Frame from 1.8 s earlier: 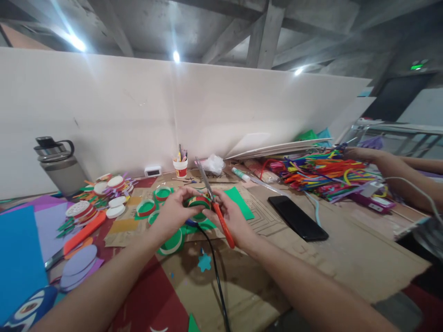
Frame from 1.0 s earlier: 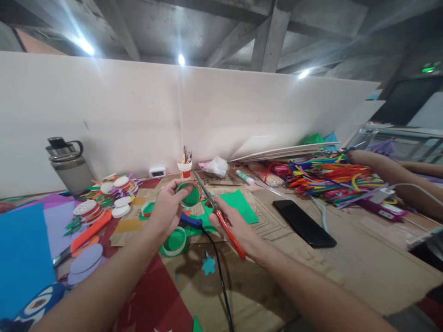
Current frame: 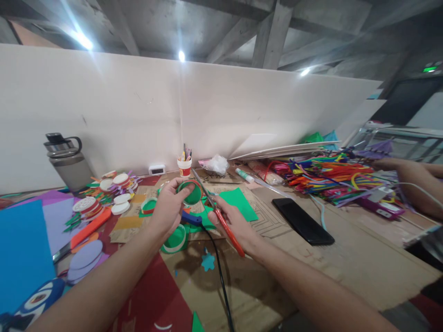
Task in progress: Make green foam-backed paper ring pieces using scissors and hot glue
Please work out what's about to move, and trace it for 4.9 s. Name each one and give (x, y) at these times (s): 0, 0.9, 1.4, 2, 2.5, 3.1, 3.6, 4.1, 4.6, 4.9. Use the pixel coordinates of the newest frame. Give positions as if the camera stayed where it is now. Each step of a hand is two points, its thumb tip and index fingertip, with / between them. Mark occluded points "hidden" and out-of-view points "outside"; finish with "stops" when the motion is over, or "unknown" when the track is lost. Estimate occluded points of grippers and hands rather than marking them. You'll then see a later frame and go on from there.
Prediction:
right hand: (206, 212)/(204, 205) (206, 213)/(206, 212) (206, 214)/(206, 216) (206, 213)/(205, 211) (205, 214)/(206, 214) stops

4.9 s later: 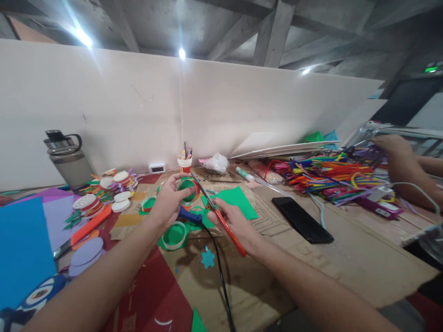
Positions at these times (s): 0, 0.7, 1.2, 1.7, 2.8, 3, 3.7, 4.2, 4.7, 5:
left hand: (197, 188)/(188, 175) (195, 185)/(190, 179) (200, 188)/(196, 185) (199, 188)/(193, 184) (201, 191)/(197, 183) stops

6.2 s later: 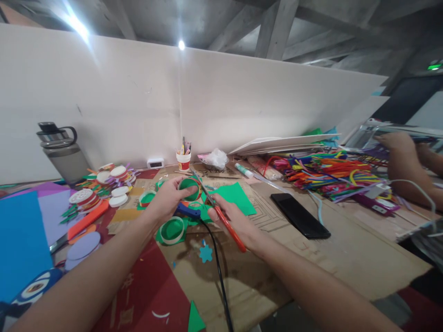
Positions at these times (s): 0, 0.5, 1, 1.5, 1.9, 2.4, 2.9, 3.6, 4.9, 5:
right hand: (206, 211)/(206, 208) (206, 211)/(208, 210) (206, 213)/(212, 215) (206, 212)/(210, 212) (206, 212)/(211, 214) (206, 213)/(214, 216) (206, 211)/(208, 211) stops

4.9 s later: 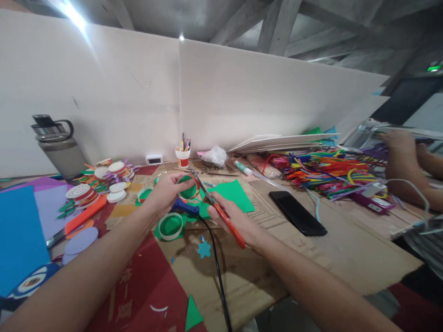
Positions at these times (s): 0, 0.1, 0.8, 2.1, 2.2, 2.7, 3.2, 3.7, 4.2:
red and yellow handled scissors: (216, 205) (216, 205) (216, 206) (217, 206) (217, 206) (223, 200) (234, 199) (244, 202) (244, 202)
red paper ring with green foam backing: (187, 186) (187, 186) (188, 188) (188, 189) (188, 189) (180, 183) (161, 179) (153, 182) (153, 180)
left hand: (198, 182)/(199, 180) (198, 181)/(199, 179) (199, 186)/(200, 181) (200, 186)/(200, 181) (199, 186)/(201, 181) (187, 178)/(186, 175) (163, 174)/(162, 171) (153, 177)/(152, 171) (151, 175)/(148, 171)
right hand: (206, 207)/(209, 209) (205, 207)/(210, 210) (205, 209)/(215, 213) (204, 212)/(214, 213) (204, 212)/(214, 213) (211, 200)/(214, 201) (233, 199)/(235, 195) (209, 212)/(205, 205) (208, 207)/(206, 208)

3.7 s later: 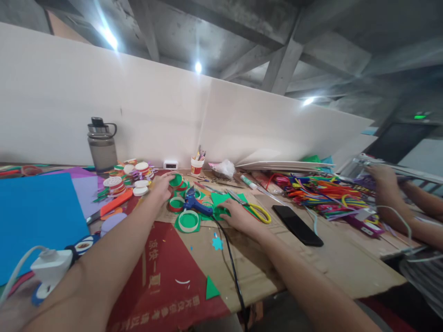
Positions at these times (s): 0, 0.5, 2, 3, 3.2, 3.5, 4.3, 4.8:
red paper ring with green foam backing: (176, 181) (176, 179) (183, 178) (216, 188) (217, 187) (218, 186) (214, 185) (219, 187)
left hand: (177, 176)/(177, 172) (175, 175)/(173, 171) (179, 179)/(179, 167) (209, 178)/(219, 182) (210, 178)/(218, 182) (212, 179)/(218, 181) (210, 179)/(215, 181) (221, 191)/(220, 187)
right hand: (221, 213)/(218, 207) (220, 209)/(218, 210) (201, 201)/(201, 187) (211, 197)/(218, 177) (211, 196)/(217, 177) (212, 194)/(218, 174) (221, 186)/(221, 176) (223, 188)/(221, 185)

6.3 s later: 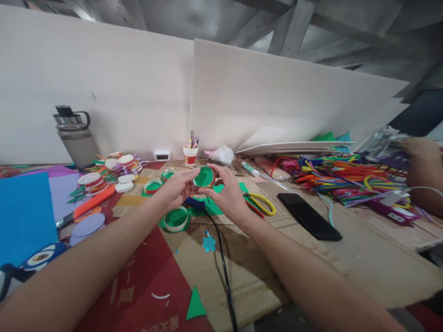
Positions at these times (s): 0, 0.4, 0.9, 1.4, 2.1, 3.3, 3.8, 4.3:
red paper ring with green foam backing: (204, 177) (203, 179) (202, 182) (162, 215) hidden (132, 209) stops
left hand: (200, 170)/(204, 174) (199, 168)/(205, 172) (161, 132)/(168, 141) (108, 82)/(118, 95) (128, 87)/(142, 108) (155, 120)/(159, 129) (173, 163)/(170, 163) (142, 212)/(141, 202)
right hand: (200, 187)/(205, 166) (200, 190)/(207, 164) (198, 193)/(204, 171) (165, 231)/(164, 201) (163, 196)/(165, 182) (221, 186)/(221, 178) (221, 191)/(218, 188) (221, 193)/(219, 190)

